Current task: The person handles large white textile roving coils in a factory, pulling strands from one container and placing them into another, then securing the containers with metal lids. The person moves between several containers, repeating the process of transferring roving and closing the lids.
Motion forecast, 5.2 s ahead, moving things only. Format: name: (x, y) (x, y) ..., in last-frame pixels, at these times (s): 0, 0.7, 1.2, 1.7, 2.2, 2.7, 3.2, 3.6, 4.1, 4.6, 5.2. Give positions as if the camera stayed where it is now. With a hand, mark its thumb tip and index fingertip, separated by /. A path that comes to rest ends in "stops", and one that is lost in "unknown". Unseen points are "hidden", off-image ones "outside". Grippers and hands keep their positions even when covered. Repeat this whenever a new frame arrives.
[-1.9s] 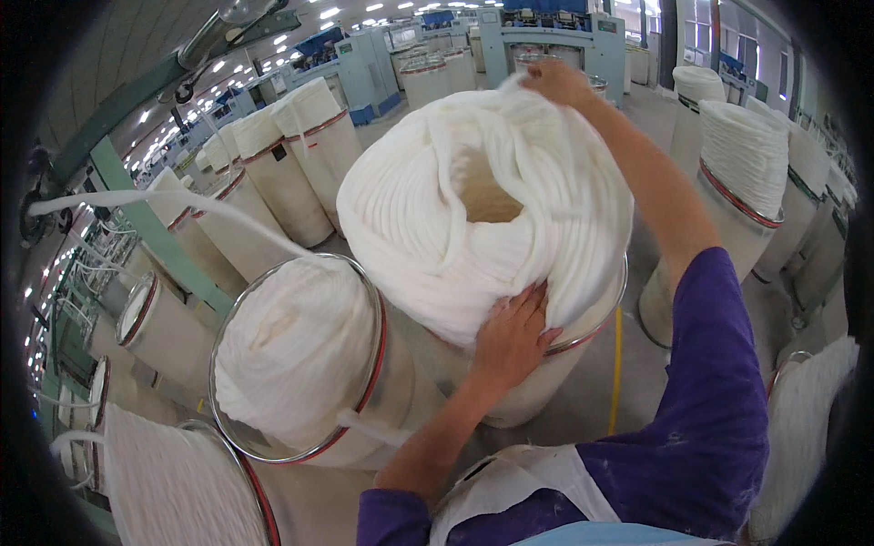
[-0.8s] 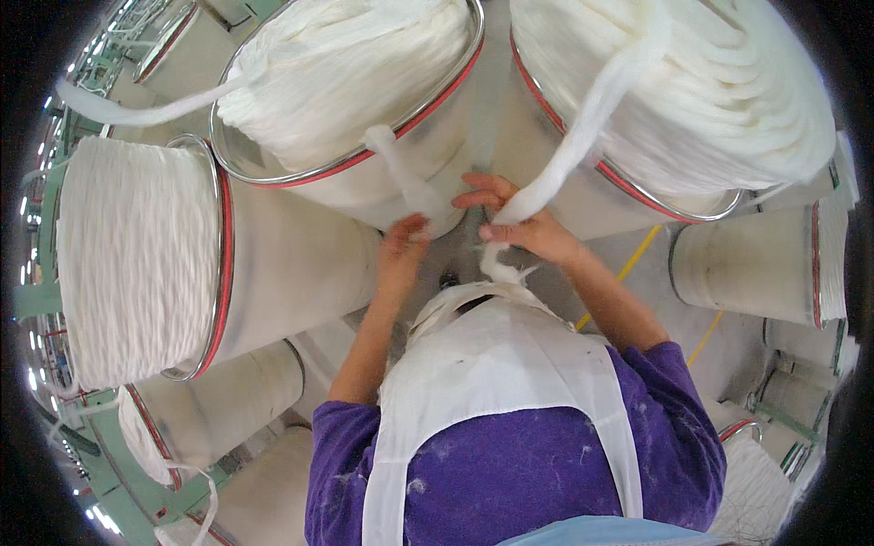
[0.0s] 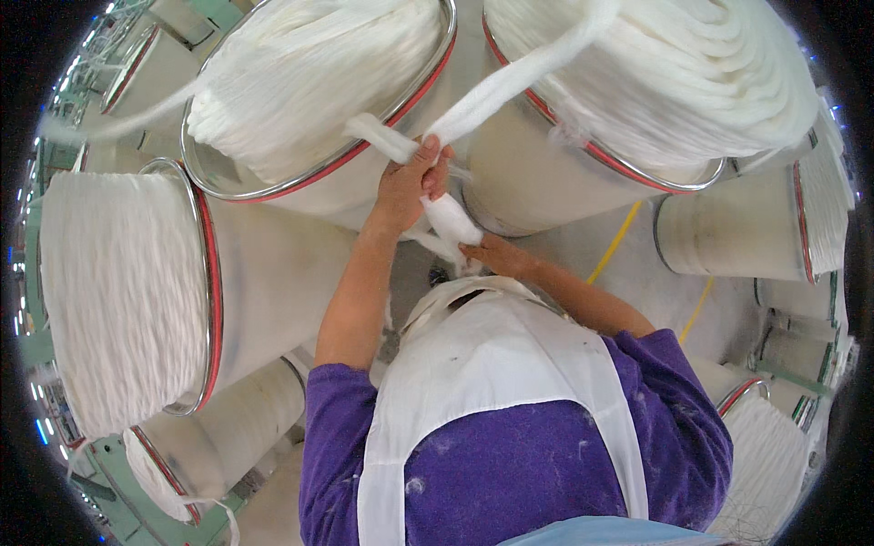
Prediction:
long white roving strand: (498, 93) (534, 108) (534, 108) (537, 135) (559, 132) (562, 115) (544, 77) (544, 86) (517, 112) (531, 146) (515, 149)
short white roving tail: (392, 143) (400, 178) (408, 200) (409, 197) (433, 173) (378, 150) (308, 158) (303, 172) (276, 175) (349, 170) (341, 152)
thin wooden stick: hidden hidden hidden hidden hidden hidden hidden hidden (520, 227) (383, 80) (373, 91)
left hand: (434, 137)/(451, 157) (419, 205)/(431, 193) (429, 231)/(435, 229) (442, 213)/(459, 212) (467, 184)/(481, 177) (461, 162)/(450, 128) (459, 150)/(466, 104) (454, 165)/(460, 115) (409, 164)/(423, 123) (454, 188)/(472, 144) (480, 205)/(485, 182)
right hand: (460, 251)/(461, 253) (534, 295)/(531, 290) (505, 207)/(482, 185) (485, 171)/(486, 179) (496, 203)/(504, 177) (495, 206)/(504, 207) (413, 307)/(411, 303) (432, 293)/(419, 284) (513, 234)/(504, 255) (312, 63)/(351, 102) (387, 152)/(384, 129)

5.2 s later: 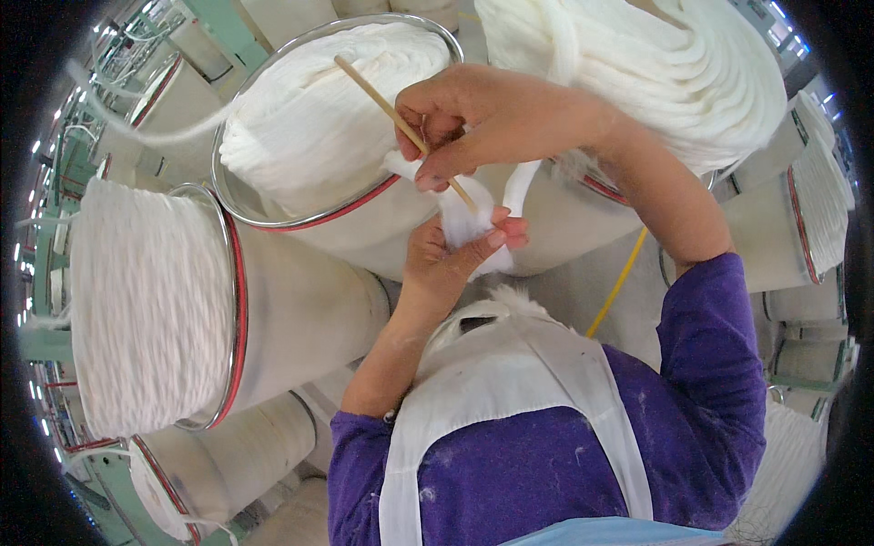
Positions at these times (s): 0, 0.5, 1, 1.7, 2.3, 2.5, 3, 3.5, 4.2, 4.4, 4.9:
long white roving strand: (522, 182) (522, 195) (528, 211) (487, 199) (507, 230) (600, 211) (526, 68) hidden hidden hidden hidden
short white roving tail: (407, 169) (400, 168) (422, 193) (400, 194) (350, 237) (340, 245) hidden hidden hidden hidden hidden
thin wooden stick: (407, 132) (390, 138) (394, 140) (372, 141) (509, 193) (618, 396) (540, 311) hidden hidden hidden hidden
left hand: (494, 232)/(498, 213) (488, 226)/(502, 203) (461, 209)/(480, 195) (435, 194)/(461, 205) (352, 262)/(383, 261) (336, 274)/(352, 254) (460, 304)/(461, 302) (475, 393)/(493, 400) (456, 499)/(464, 495) (454, 513)/(460, 508) outside
right hand: (419, 183)/(415, 165) (417, 203)/(414, 175) (397, 185)/(396, 167) (356, 149)/(370, 147) (526, 214)/(530, 183) (570, 343)/(570, 315) (536, 324)/(536, 318) (467, 410)/(473, 403) outside outside outside

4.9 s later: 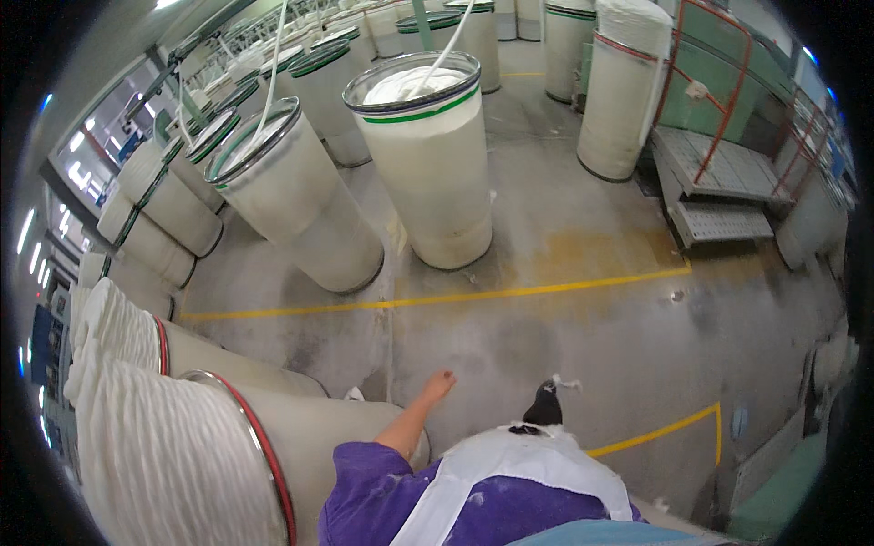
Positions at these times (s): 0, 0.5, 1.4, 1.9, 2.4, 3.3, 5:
green-banded can partly filled with roving: (429, 161) (429, 161) (400, 119) (399, 109) (395, 96) stops
empty green-banded can with metal plate: (434, 35) (434, 35) (434, 35) (434, 35) (434, 35) (429, 29) (372, 41)
empty green-banded can with metal plate: hidden (333, 82) (333, 82) (333, 82) (333, 82) (333, 82) (322, 67)
left hand: (454, 379)/(451, 377) (444, 180)/(437, 159) (465, 79)/(470, 67) (441, 56)/(441, 49) (478, 38)/(478, 32) (441, 24)/(434, 27) (329, 68)/(323, 66)
right hand: (598, 498)/(596, 506) (590, 197)/(589, 194) (468, 66)/(466, 74) (497, 88)/(495, 95) (524, 62)/(524, 67) (462, 22)/(453, 21) (403, 34)/(395, 38)

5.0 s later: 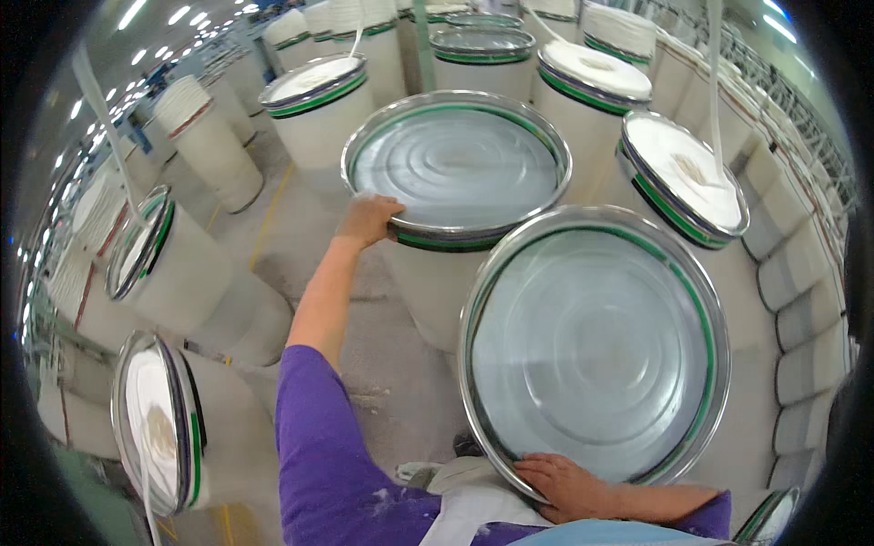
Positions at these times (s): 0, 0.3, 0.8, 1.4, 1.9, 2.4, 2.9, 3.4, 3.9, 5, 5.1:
empty green-banded can with metal plate: (594, 349) (589, 329) (585, 293) (556, 239) (537, 262) (523, 289) (488, 232) (480, 165) (495, 123) (496, 73) (494, 68)
empty green-banded can with metal plate: (451, 198) (460, 173) (467, 130) (465, 108) (475, 98) (539, 28) stops
left hand: (397, 238)/(405, 211) (428, 199)/(430, 180) (467, 127)/(473, 119) (439, 108)/(447, 96) (448, 84)/(447, 67) (430, 162)/(432, 163) (350, 204)/(344, 199) (390, 161)/(397, 148) (438, 106)/(435, 95) (485, 46)/(480, 41) (485, 43)/(480, 38)
right hand: (538, 510)/(516, 475) (519, 460)/(497, 417) (500, 364)/(485, 322) (423, 206)/(433, 187) (400, 204)/(421, 184) (368, 203)/(391, 179) (365, 247)/(359, 223) (464, 176)/(462, 167) (494, 116)/(498, 104) (519, 49)/(519, 42) (517, 46)/(517, 39)

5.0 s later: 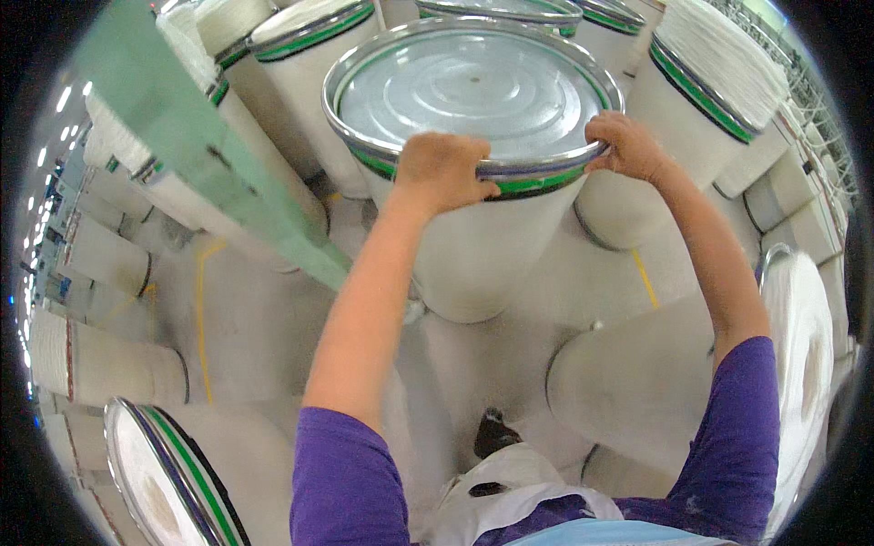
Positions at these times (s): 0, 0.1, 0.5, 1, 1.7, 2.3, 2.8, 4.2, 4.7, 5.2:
empty green-banded can with metal plate: (474, 157) (462, 119) (430, 49) (437, 23) (450, 29) outside outside outside outside outside
empty green-banded can with metal plate: (498, 12) (498, 12) (498, 12) (498, 12) outside outside outside hidden hidden hidden
empty green-banded can with metal plate: (608, 30) (608, 30) (608, 30) (608, 30) (608, 30) (608, 30) (602, 31) (540, 14) outside outside
left hand: (493, 189)/(471, 164) (479, 153)/(458, 133) (439, 81)/(425, 69) (490, 53)/(483, 42) (410, 60)/(422, 48) (455, 9)/(450, 0) outside outside outside outside
right hand: (595, 171)/(595, 143) (573, 137)/(572, 113) (511, 64)/(513, 47) (537, 38)/(524, 21) outside outside (571, 9)/(574, 8) (575, 15)/(567, 3) outside outside

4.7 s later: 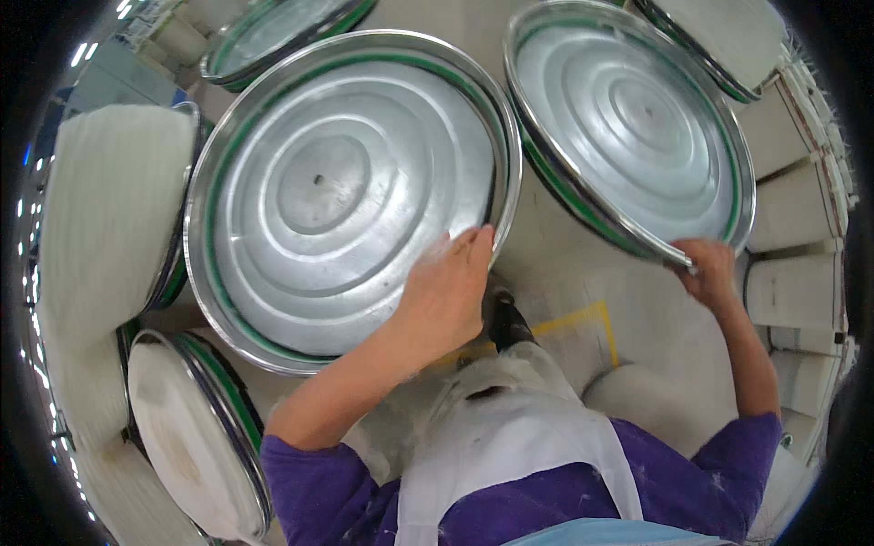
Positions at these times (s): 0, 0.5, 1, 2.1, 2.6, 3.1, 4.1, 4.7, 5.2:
empty green-banded can with metal plate: (352, 202) (369, 183) (346, 123) (369, 4) outside outside outside outside outside
empty green-banded can with metal plate: (621, 143) (606, 98) (561, 68) outside outside outside outside outside outside
left hand: (465, 284)/(485, 231) (487, 279)/(501, 207) (429, 123)/(439, 75) outside outside outside outside outside outside
right hand: (673, 262)/(677, 245) (645, 138)/(649, 119) (605, 62)/(608, 44) outside outside outside outside outside outside

